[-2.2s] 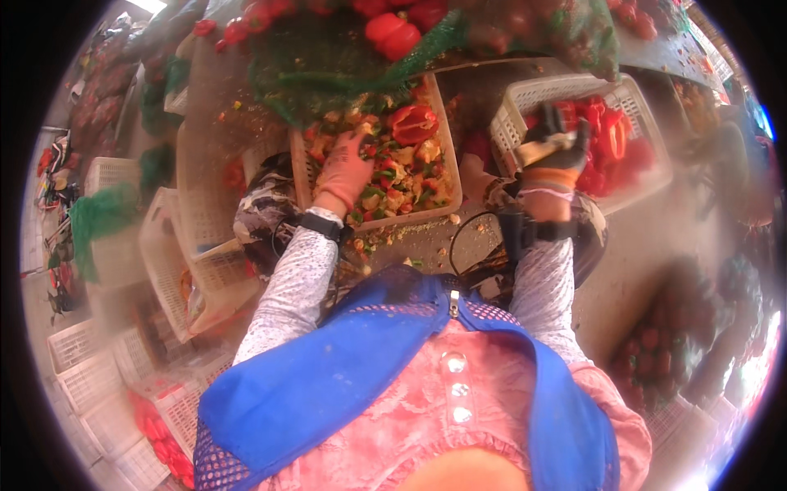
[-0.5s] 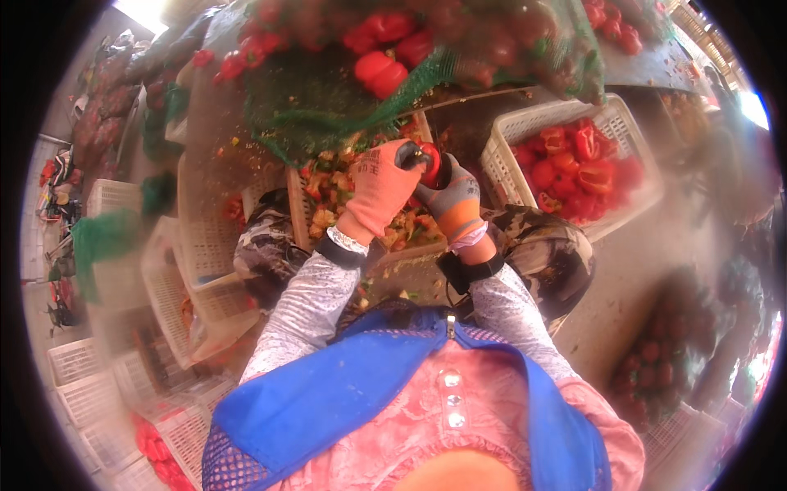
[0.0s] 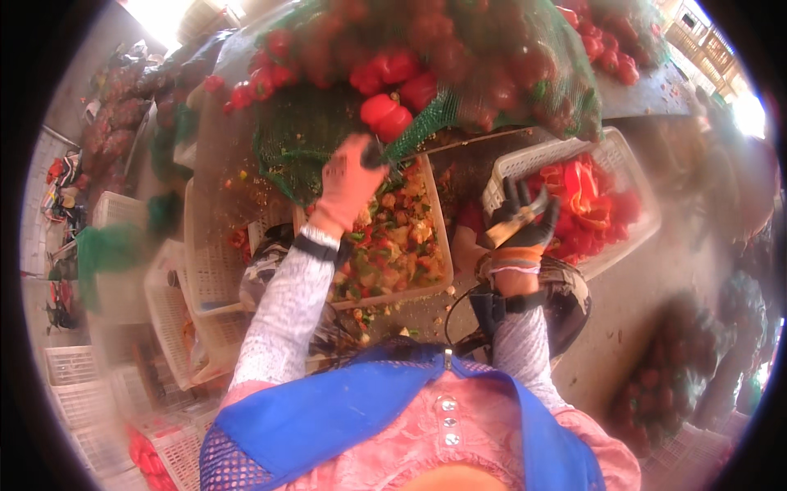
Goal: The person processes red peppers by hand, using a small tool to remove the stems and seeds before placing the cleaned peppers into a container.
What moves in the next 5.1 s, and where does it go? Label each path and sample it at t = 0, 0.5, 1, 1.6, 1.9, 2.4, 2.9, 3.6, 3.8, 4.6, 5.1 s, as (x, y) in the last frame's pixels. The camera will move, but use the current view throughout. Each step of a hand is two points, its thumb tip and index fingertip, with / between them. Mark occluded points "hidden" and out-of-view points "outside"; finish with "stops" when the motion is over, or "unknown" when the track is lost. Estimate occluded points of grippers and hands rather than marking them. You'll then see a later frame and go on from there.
small curved knife with wooden handle: (519, 218) (482, 190) (390, 166) (365, 247) (348, 248) hidden hidden hidden hidden (466, 173) (449, 181)
red bell pepper: (386, 117) (354, 125) (361, 191) (341, 266) (332, 291) (354, 185) (392, 183) (429, 188) (439, 182) (427, 183) (417, 215)
pale pepper seed core: hidden hidden hidden hidden hidden (348, 183) hidden hidden hidden (408, 189) (397, 205)
left hand: (388, 164)/(375, 136) (356, 139)/(336, 111) (370, 209)/(346, 172) (354, 270)/(358, 251) (331, 303)/(347, 276) (257, 227)/(279, 203) (306, 182)/(312, 156) (382, 171)/(376, 140) (445, 157)/(430, 106) (415, 213)/(393, 162) (420, 210)/(414, 193)
right hand: (555, 198)/(523, 177) (454, 208)/(457, 184) (367, 217)/(375, 167) (342, 273)/(338, 250) (346, 297)/(337, 269) (381, 160)/(343, 152) (412, 157)/(391, 164) (444, 166)/(431, 174) (452, 166)/(438, 169) (432, 196)/(432, 160) (419, 208)/(414, 185)

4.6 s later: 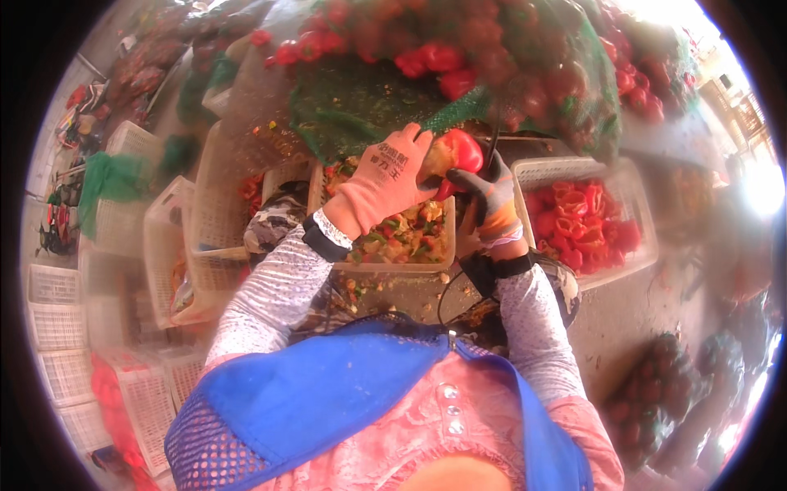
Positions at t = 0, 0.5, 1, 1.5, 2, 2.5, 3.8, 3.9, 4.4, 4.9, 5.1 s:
small curved knife with wooden handle: (491, 157) (475, 160) (468, 169) (487, 151) (500, 152) (510, 152) (567, 189) (575, 198) (520, 193) (457, 190) (436, 189)
red bell pepper: (455, 157) (440, 183) (440, 203) (456, 185) (433, 215) (478, 177) (600, 170) (620, 192) hidden hidden hidden
pale pepper seed core: (435, 160) (422, 171) (375, 159) (380, 165) (384, 171) (387, 176) (387, 184) (391, 178) (429, 182) (422, 197) hidden
left hand: (437, 183)/(427, 133) (443, 179)/(439, 166) (391, 171)/(391, 156) (427, 213)/(452, 182) (429, 239)/(440, 216) (390, 190)/(393, 153) (384, 189)/(392, 166) (382, 180)/(394, 157) (421, 175)/(432, 173) (415, 171)/(432, 191) (417, 179)/(430, 205)
right hand: (456, 169)/(462, 140) (443, 177)/(441, 158) (445, 205)/(432, 178) (459, 199)/(450, 157) (424, 223)/(426, 190) (479, 179)/(478, 147) (616, 185)/(592, 139) (624, 207)/(597, 159) (432, 198)/(437, 178) (439, 199)/(436, 181) (441, 203)/(432, 189)

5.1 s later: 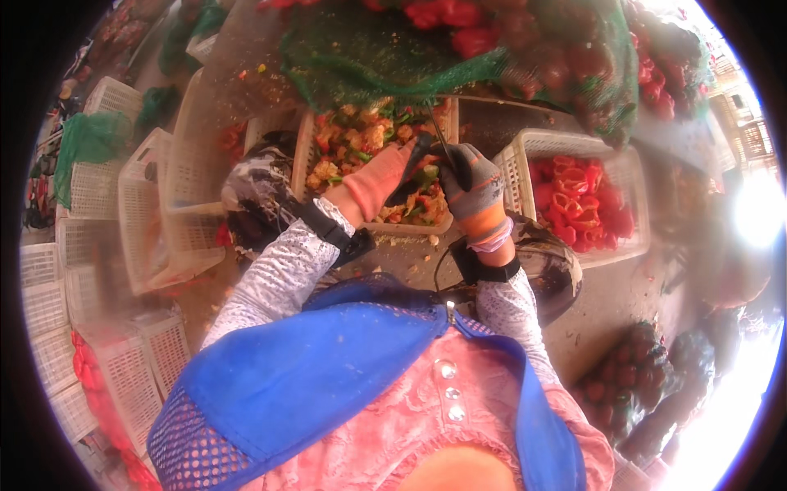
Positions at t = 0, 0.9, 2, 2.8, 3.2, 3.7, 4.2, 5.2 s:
small curved knife with wooden handle: (445, 150) hidden (407, 78) (411, 84) (458, 81) hidden hidden hidden
red bell pepper: hidden (474, 10) (379, 63) (387, 68) (424, 97) (442, 114) (486, 134) (487, 143)
left hand: (422, 136)/(433, 165) (440, 63)/(433, 41) (384, 80)/(360, 45) (390, 79)/(371, 50) (414, 118)/(419, 79) (438, 126)/(441, 103) (494, 95)/(485, 63) (476, 142)/(465, 115)
right hand: (448, 165)/(440, 149) (604, 179)/(616, 175) (400, 80)/(404, 75) (407, 96)/(416, 90) (423, 114)/(434, 83) (429, 128)/(447, 103) (511, 127)/(488, 122) (498, 132)/(482, 131)

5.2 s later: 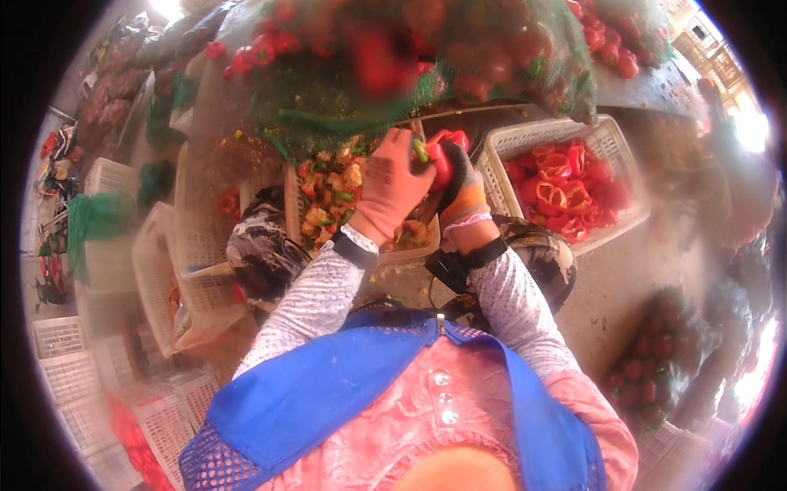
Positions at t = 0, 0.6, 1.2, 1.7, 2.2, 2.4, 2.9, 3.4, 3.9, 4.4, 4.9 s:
small curved knife with wooden handle: hidden (432, 196) hidden hidden (511, 172) (509, 168) (404, 106) (353, 107) (358, 104) (365, 100) (448, 118)
red bell pepper: (445, 156) (444, 150) (433, 147) (483, 139) hidden hidden hidden hidden hidden hidden hidden
red bell pepper: (412, 75) (412, 75) (412, 75) (412, 75) (412, 75) (394, 81) (345, 100) (325, 118) (327, 113) (338, 127) (401, 159)
left hand: (432, 159)/(415, 137) (368, 176)/(363, 151) (435, 163)/(437, 138) (415, 169)/(412, 154) (392, 82)/(391, 63) (429, 82)/(444, 65) (346, 140)/(335, 117) (337, 131)/(309, 107) (340, 128)/(313, 112) (346, 146)/(335, 108) (400, 178)/(395, 164)
right hand: (454, 142)/(442, 145) (469, 134)/(448, 131) (429, 151)/(447, 131) (501, 136)/(502, 123) (543, 151)/(509, 136) (526, 150)/(506, 132) (394, 148)/(389, 123) (344, 118)/(346, 101) (344, 134)/(355, 135) (349, 143)/(353, 112) (433, 146)/(418, 138)

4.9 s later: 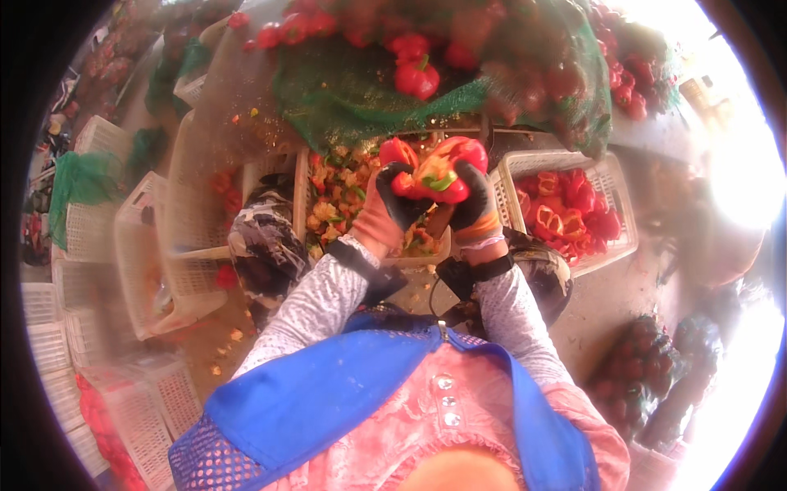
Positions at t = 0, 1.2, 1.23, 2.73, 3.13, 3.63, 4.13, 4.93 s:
small curved knife with wooden handle: (484, 137) hidden hidden (517, 197) (507, 199) (446, 115) (444, 146) (476, 157)
red bell pepper: (437, 169) (460, 178) (459, 178) hidden hidden hidden hidden hidden
red bell pepper: (417, 79) (417, 79) (417, 79) (416, 74) (379, 83) (418, 127) (406, 153) (437, 186)
left hand: (429, 187)/(425, 172) (448, 193)/(431, 161) (446, 192)/(430, 161) (426, 85)/(426, 57) (382, 100)/(379, 68) (411, 149)/(397, 92) (399, 139)/(398, 131) (468, 111)/(463, 89)
right hand: (467, 162)/(451, 151) (462, 172)/(463, 167) (463, 172)/(465, 167) (542, 173)/(518, 158) (528, 173)/(505, 161) (428, 134)/(427, 127) (424, 158)/(426, 149) (464, 173)/(445, 167)

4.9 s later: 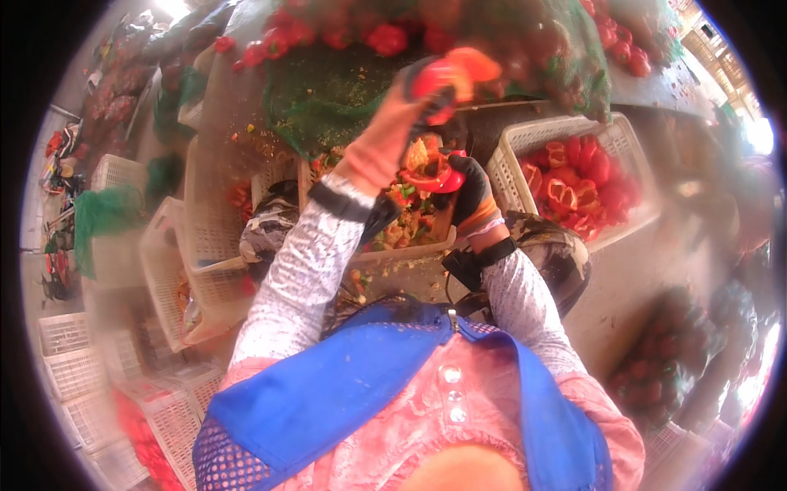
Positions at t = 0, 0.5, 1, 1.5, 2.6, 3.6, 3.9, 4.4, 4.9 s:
small curved knife with wooden handle: (463, 136) (484, 141) (451, 139) hidden (353, 101) (368, 95) (373, 93) (395, 104) (451, 171)
red bell pepper: (433, 172) (446, 185) (426, 187) (532, 138) hidden hidden hidden hidden hidden
red bell pepper: (386, 39) (386, 39) (386, 39) (386, 39) (329, 105) (337, 99) (342, 106) (359, 139) (433, 141)
left hand: (440, 91)/(438, 69) (399, 118)/(417, 124) (409, 175)/(414, 155) (392, 161)/(389, 146) (340, 128)/(311, 85) (342, 111)/(319, 93) (345, 107)/(331, 95) (355, 147)/(356, 122) (366, 162)/(366, 134)
right hand: (456, 155)/(438, 152) (466, 170)/(453, 165) (437, 176)/(420, 161) (518, 139)/(530, 133) (365, 112)/(361, 103) (354, 118)/(366, 121) (369, 110)/(375, 107) (372, 135)/(370, 126) (455, 142)/(430, 141)

